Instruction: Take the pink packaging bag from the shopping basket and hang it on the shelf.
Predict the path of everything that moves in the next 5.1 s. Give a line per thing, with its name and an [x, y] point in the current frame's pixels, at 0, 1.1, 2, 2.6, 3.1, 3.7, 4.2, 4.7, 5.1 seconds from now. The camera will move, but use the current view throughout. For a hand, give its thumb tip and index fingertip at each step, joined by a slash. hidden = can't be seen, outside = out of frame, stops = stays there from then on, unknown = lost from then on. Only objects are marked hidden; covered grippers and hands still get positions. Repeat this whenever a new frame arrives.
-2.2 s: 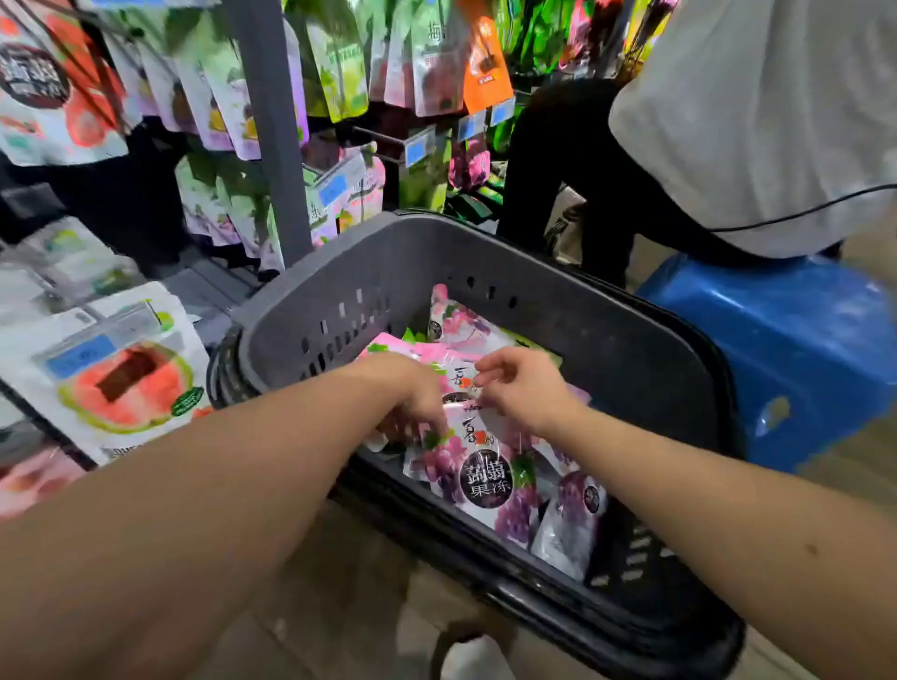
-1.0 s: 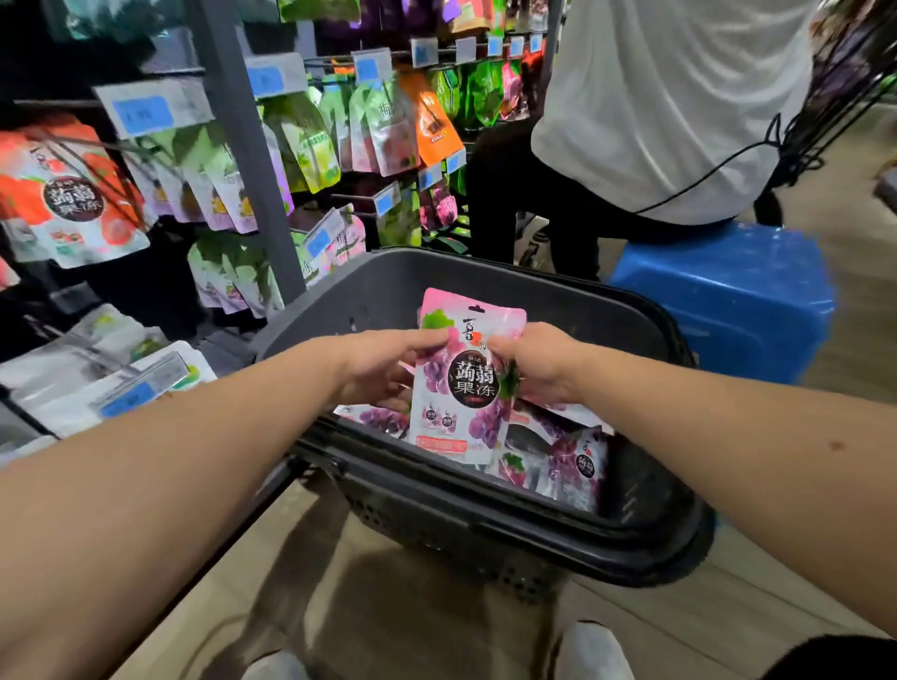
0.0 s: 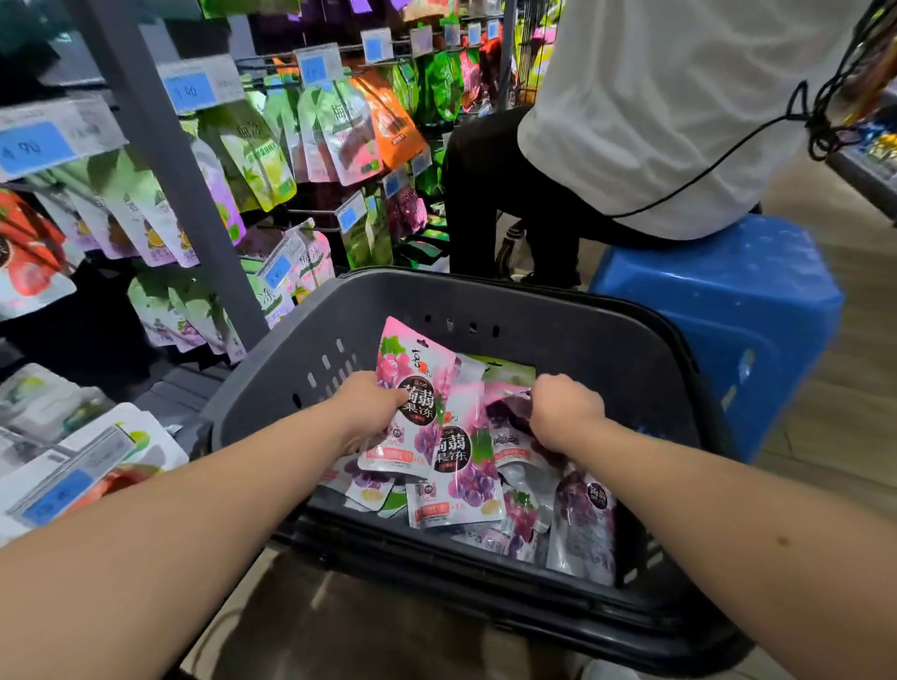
pink grape jelly pouch: [409, 400] [406, 380] [396, 360] hidden hidden [84, 360] outside outside outside
pink grape jelly pouch: [513, 421] [445, 415] [417, 402] [393, 376] [310, 351] [183, 417] outside outside outside
pink grape jelly pouch: hidden [521, 456] [525, 428] [531, 396] [415, 338] [314, 358] [74, 449] outside outside
left hand: [406, 390]/[402, 400] [461, 409]/[461, 393] [396, 392]/[400, 394] [365, 370]/[371, 376] [294, 330]/[302, 343] [172, 357]/[180, 364] outside/[21, 490] outside outside
right hand: [548, 411]/[544, 405] [438, 381]/[426, 387] [505, 442]/[552, 438] [550, 403]/[549, 404] [441, 333]/[437, 349] [318, 368]/[328, 364] [164, 429]/[185, 393] [9, 453]/[37, 427] outside

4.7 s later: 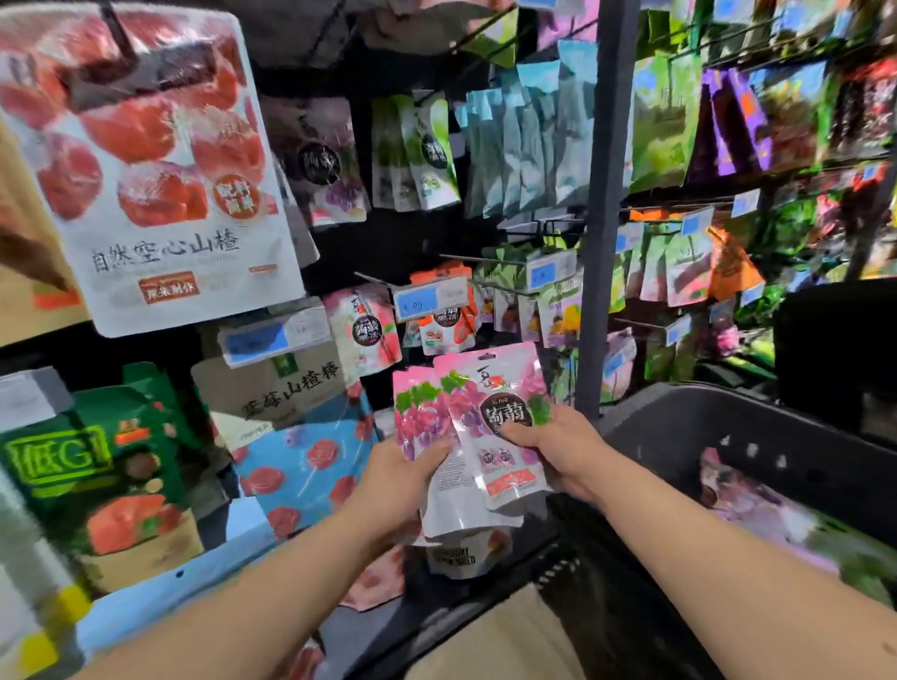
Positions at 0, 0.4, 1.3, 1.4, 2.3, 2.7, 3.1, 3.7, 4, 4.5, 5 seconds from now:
pink grape jelly pouch: [404, 409] [377, 407] [360, 305] [355, 249] hidden hidden hidden hidden hidden hidden [255, 124]
pink grape jelly pouch: [442, 460] [420, 445] [414, 365] [410, 317] [297, 183] [298, 176] [284, 168] [263, 187] [270, 200] [280, 193] [362, 196]
pink grape jelly pouch: [499, 423] [475, 410] [505, 321] [496, 278] [406, 96] [394, 101] [392, 107] [367, 127] [343, 140] [335, 144] [354, 40]
left hand: [443, 441]/[447, 459] [405, 428]/[419, 444] [405, 322]/[404, 372] [400, 271]/[391, 331] [246, 136]/[247, 219] [253, 139]/[251, 205] [235, 128]/[229, 196] [216, 144]/[212, 223] [229, 149]/[222, 231] [234, 141]/[237, 220] [327, 157]/[329, 218]
right hand: [498, 434]/[501, 424] [474, 422]/[473, 424] [487, 333]/[480, 343] [485, 294]/[479, 304] [421, 117]/[422, 122] [410, 122]/[411, 125] [407, 115]/[422, 116] [375, 201]/[393, 113] [354, 213]/[364, 130] [347, 200]/[362, 137] [377, 208]/[384, 214]

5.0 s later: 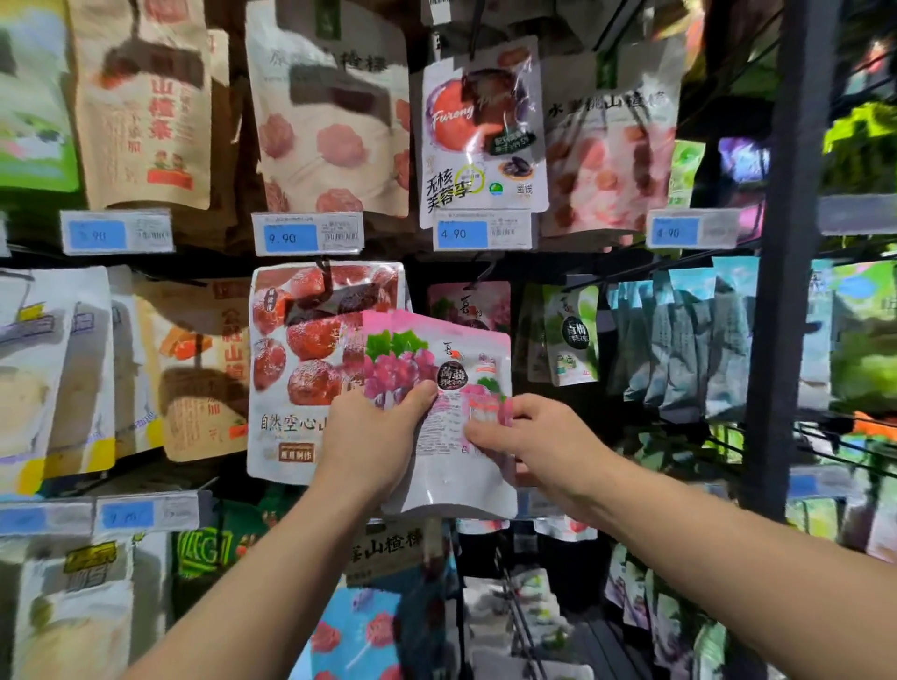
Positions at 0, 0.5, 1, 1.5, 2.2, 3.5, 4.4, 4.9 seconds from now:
pink grape jelly pouch: [376, 358] [388, 427] [358, 411] [346, 397] [386, 422] [360, 407] [425, 392] [489, 372]
pink grape jelly pouch: [451, 414] [507, 393] [435, 469] [432, 439] [501, 338] [477, 341] [496, 315] hidden
left hand: [427, 380]/[411, 436] [388, 377]/[374, 433] [418, 389]/[393, 458] [384, 399]/[393, 441] [384, 364]/[385, 412] [358, 357]/[363, 400] [411, 348]/[410, 398] [490, 342]/[476, 367]
right hand: [461, 426]/[475, 424] [507, 409]/[516, 398] [406, 474]/[419, 425] [462, 448]/[479, 400] [535, 354]/[553, 296] [472, 378]/[515, 316] [479, 365]/[482, 356] [506, 393]/[526, 328]

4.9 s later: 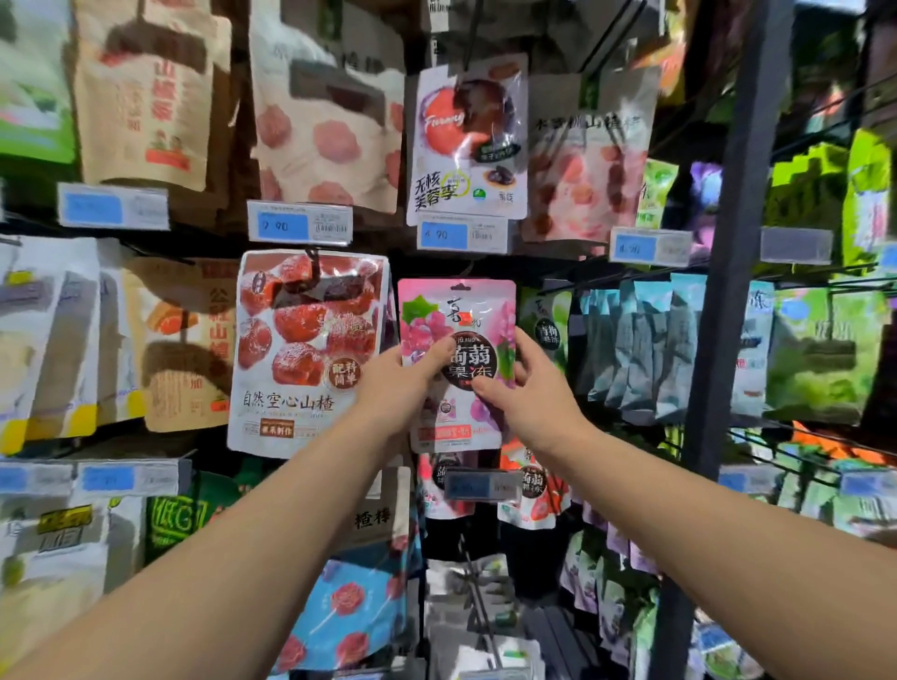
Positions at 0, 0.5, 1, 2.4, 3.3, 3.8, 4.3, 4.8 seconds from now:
pink grape jelly pouch: [460, 362] [466, 337] [468, 338] [452, 331] [445, 350] [445, 350] hidden hidden
left hand: [463, 336]/[450, 358] [449, 370]/[437, 347] [451, 366]/[432, 316] [447, 379]/[420, 320] [530, 482]/[526, 464] outside outside outside
right hand: [476, 384]/[499, 326] [483, 353]/[504, 306] [487, 353]/[501, 309] [468, 372]/[484, 321] [591, 481]/[590, 434] outside outside outside

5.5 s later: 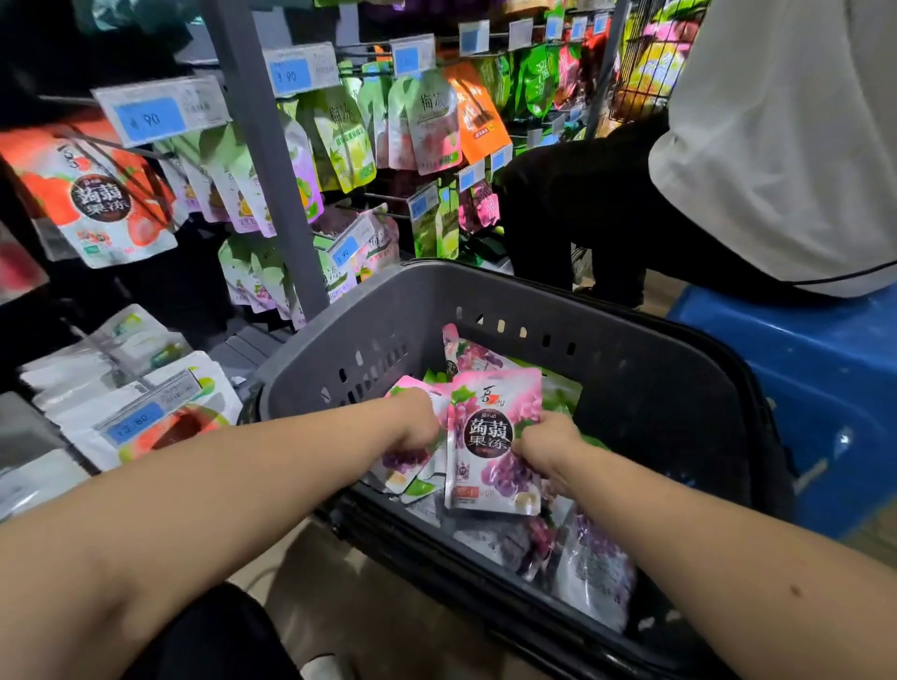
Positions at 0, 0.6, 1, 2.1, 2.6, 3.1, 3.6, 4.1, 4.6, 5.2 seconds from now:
pink grape jelly pouch: [493, 439] [502, 422] [507, 411] [482, 414] [476, 421] [459, 412] [460, 414] [453, 414] [454, 411] [411, 365]
pink grape jelly pouch: [416, 432] [418, 425] [419, 420] [448, 480] [446, 486] [435, 479] [428, 475] [418, 469] [415, 464] hidden
pink grape jelly pouch: [594, 568] [594, 568] [594, 568] [594, 568] [617, 569] [567, 507] [557, 473] [550, 470] [542, 446] [493, 390]

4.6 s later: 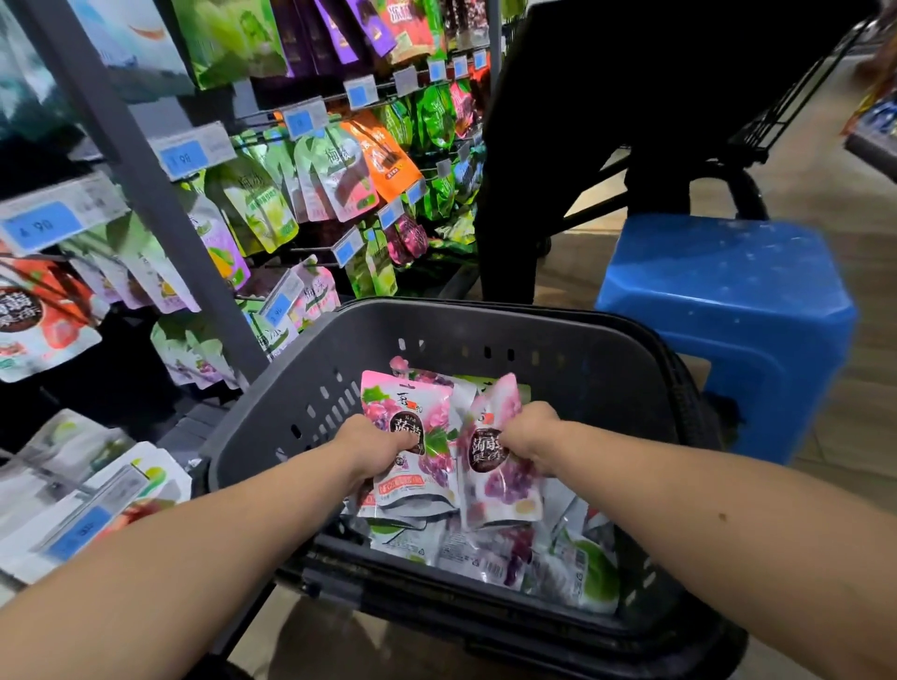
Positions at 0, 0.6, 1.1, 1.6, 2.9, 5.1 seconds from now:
pink grape jelly pouch: [411, 440] [354, 406] [266, 400] outside hidden hidden
pink grape jelly pouch: [496, 454] [435, 412] [361, 393] outside outside outside
left hand: [414, 437]/[387, 448] [372, 384]/[368, 390] [278, 351]/[286, 378] outside unknown
right hand: [501, 436]/[507, 436] [440, 382]/[440, 395] [347, 362]/[367, 376] [6, 408]/[138, 403] outside outside

